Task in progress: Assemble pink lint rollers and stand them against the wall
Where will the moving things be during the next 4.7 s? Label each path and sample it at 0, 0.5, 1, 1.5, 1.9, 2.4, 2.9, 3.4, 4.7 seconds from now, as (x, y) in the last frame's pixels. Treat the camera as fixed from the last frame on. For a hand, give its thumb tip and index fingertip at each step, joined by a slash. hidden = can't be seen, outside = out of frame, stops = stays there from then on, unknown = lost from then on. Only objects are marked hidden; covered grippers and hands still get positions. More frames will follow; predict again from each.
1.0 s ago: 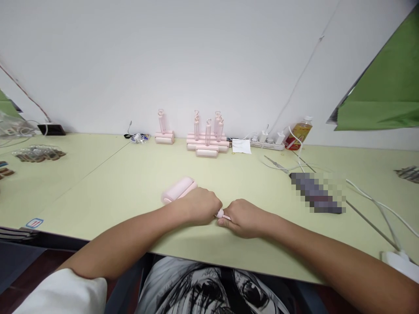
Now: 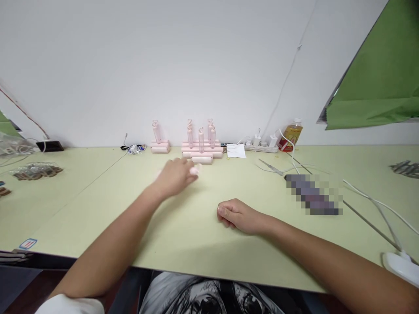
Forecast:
pink lint roller: (194, 171) (159, 152) stops
pink lint roller head frame: (202, 155) (202, 155) (202, 155) (207, 155) (224, 175) (197, 166) (214, 173) (231, 207) (224, 202)
translucent roller cover: (202, 160) (202, 160) (202, 160) (206, 162) (232, 183) (231, 166) (233, 168) (235, 171) (235, 171)
white adhesive roll: hidden hidden hidden hidden hidden (205, 166) (224, 174) (230, 192) (225, 184)
clear pink handle tube: (201, 143) (201, 143) (201, 143) (204, 142) (205, 160) (177, 165) (193, 172) (219, 224) (223, 224)
pink heart-loop handle cap: (201, 131) (201, 131) (201, 131) (204, 131) (194, 149) (158, 163) (173, 171) (208, 251) (222, 252)
left hand: (195, 176)/(190, 175) (160, 144)/(157, 141) (161, 132)/(154, 129) (209, 148)/(203, 151) (222, 167)/(217, 175) (198, 163)/(196, 168) (215, 173)/(212, 179) (219, 186)/(218, 183) (216, 187)/(209, 186)
right hand: (216, 208)/(223, 224) (216, 215)/(221, 223) (217, 216)/(223, 223) (217, 209)/(219, 213) (224, 190)/(221, 183) (234, 175)/(234, 165) (223, 182)/(221, 171) (231, 203)/(222, 196) (224, 185)/(220, 181)

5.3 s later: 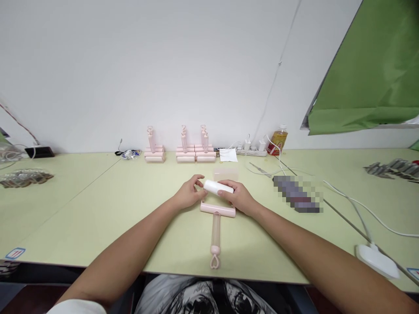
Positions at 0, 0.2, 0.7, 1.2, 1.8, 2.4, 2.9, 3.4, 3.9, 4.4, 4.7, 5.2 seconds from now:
white adhesive roll: (219, 188) (219, 187) (216, 187) (216, 188) (219, 188) (219, 188) (218, 185) (215, 186) (213, 184) (214, 183) (216, 181) (250, 169)
round pink end cap: (204, 185) (204, 185) (202, 183) (203, 184) (204, 184) (204, 186) (201, 186) (202, 194) (202, 194) (202, 194) (202, 194) (206, 196)
left hand: (207, 191)/(206, 179) (208, 191)/(208, 180) (206, 186)/(203, 180) (207, 188)/(202, 181) (208, 190)/(205, 181) (208, 193)/(202, 185) (208, 189)/(196, 185) (206, 191)/(201, 188) (201, 187)/(200, 186) (201, 189)/(203, 190) (202, 189)/(205, 190) (203, 192)/(202, 194)
right hand: (218, 192)/(216, 185) (219, 192)/(217, 183) (228, 189)/(219, 182) (230, 192)/(220, 182) (232, 193)/(219, 185) (230, 189)/(222, 183) (230, 181)/(225, 177) (228, 184)/(224, 179) (226, 192)/(224, 184) (226, 190)/(223, 186) (226, 182)/(228, 183) (256, 164)/(256, 164)

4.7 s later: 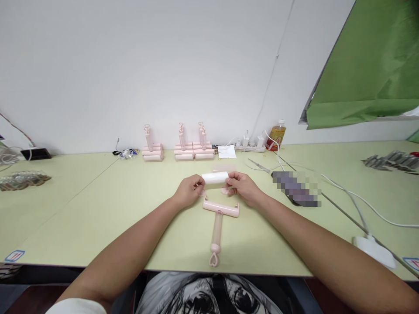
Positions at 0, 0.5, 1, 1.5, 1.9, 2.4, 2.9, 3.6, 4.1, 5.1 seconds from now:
pink lint roller head frame: (221, 208) (221, 208) (221, 208) (218, 207) (222, 207) (224, 208) (211, 177) (212, 200) (211, 201) (209, 185)
white adhesive roll: (215, 178) (248, 166) (242, 167) stops
round pink end cap: (202, 193) (204, 194) (210, 193) (209, 194) (215, 190) (222, 186) stops
round pink end cap: (225, 191) (225, 191) (225, 191) (226, 188) (228, 185) (229, 182) hidden hidden hidden (233, 184)
clear pink handle tube: (217, 229) (217, 229) (217, 229) (216, 228) (219, 226) (222, 229) (220, 190) (220, 200) (220, 201) (238, 176)
pink heart-loop handle cap: (214, 256) (214, 256) (214, 256) (212, 256) (218, 254) (221, 258) (236, 209) hidden hidden hidden
left hand: (201, 186)/(204, 188) (202, 190)/(201, 192) (205, 190)/(207, 192) (203, 191)/(206, 191) (213, 192)/(214, 193) (221, 212)/(212, 208) (208, 183)/(199, 188) (218, 198)/(220, 198) (212, 202)/(216, 200) (210, 185)/(207, 187)
right hand: (224, 179)/(227, 180) (254, 160)/(254, 160) (247, 165)/(243, 157) (209, 200)/(212, 206) (217, 189)/(222, 196) (224, 178)/(221, 184) (219, 194)/(213, 186) (220, 209)/(214, 207) (219, 209)/(214, 206) (231, 180)/(238, 182)

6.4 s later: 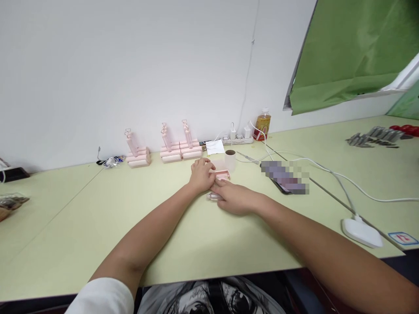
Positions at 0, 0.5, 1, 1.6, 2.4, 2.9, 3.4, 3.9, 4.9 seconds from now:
pink lint roller head frame: (221, 174) (211, 176) stops
clear pink handle tube: (214, 197) (209, 195) (201, 196) (203, 198) (199, 189) (200, 191) (200, 191) (200, 190) (205, 181)
pink heart-loop handle cap: hidden hidden (210, 193) (209, 194) (218, 177) (237, 166) (237, 171) stops
left hand: (213, 172)/(214, 170) (203, 189)/(202, 192) (206, 197)/(203, 193) (211, 202)/(204, 202) (203, 193)/(201, 191) (203, 193)/(201, 192) (204, 193)/(202, 193) (203, 193)/(201, 192) (207, 197)/(209, 188)
right hand: (221, 202)/(208, 192) (209, 202)/(211, 201) (204, 196)/(215, 201) (204, 189)/(218, 202) (212, 178)/(225, 186) (236, 166)/(244, 172) (238, 173)/(243, 177) (239, 172)/(243, 177) (213, 172)/(215, 188)

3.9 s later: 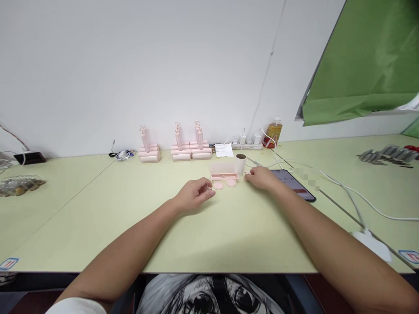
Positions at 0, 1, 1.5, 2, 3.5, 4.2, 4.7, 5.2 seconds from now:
clear pink handle tube: (210, 189) (216, 181) (243, 167) stops
left hand: (213, 193)/(211, 192) (218, 196)/(220, 188) (219, 202)/(224, 192) (218, 200)/(221, 200) (213, 195)/(215, 198) (212, 199)/(213, 197) stops
right hand: (247, 177)/(251, 182) (224, 173)/(225, 189) (243, 165)/(246, 168) (245, 171)/(246, 173) (247, 162)/(249, 164) (220, 198)/(218, 197) stops

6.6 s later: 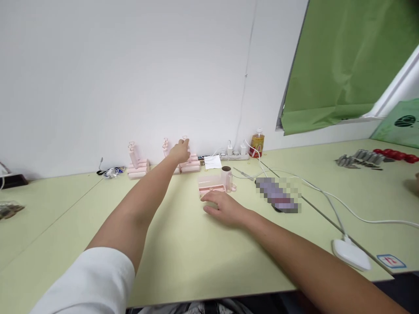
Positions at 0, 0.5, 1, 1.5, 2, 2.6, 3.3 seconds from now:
pink lint roller: (190, 163) (191, 159) (197, 189) (195, 201) (187, 199) (163, 185) (155, 182)
translucent roller cover: (191, 169) (193, 166) (199, 199) (197, 213) (195, 208) (210, 189) hidden
left hand: (188, 152)/(189, 140) (180, 141)/(184, 139) (183, 161)/(189, 161) (197, 206)/(200, 202) (190, 198)/(194, 196) (161, 180)/(167, 181) (151, 176)/(159, 179)
right hand: (205, 208)/(200, 202) (207, 202)/(203, 204) (204, 197)/(208, 188) (199, 210)/(203, 199) (199, 213)/(197, 200) (210, 191)/(207, 185) (186, 190)/(182, 183)

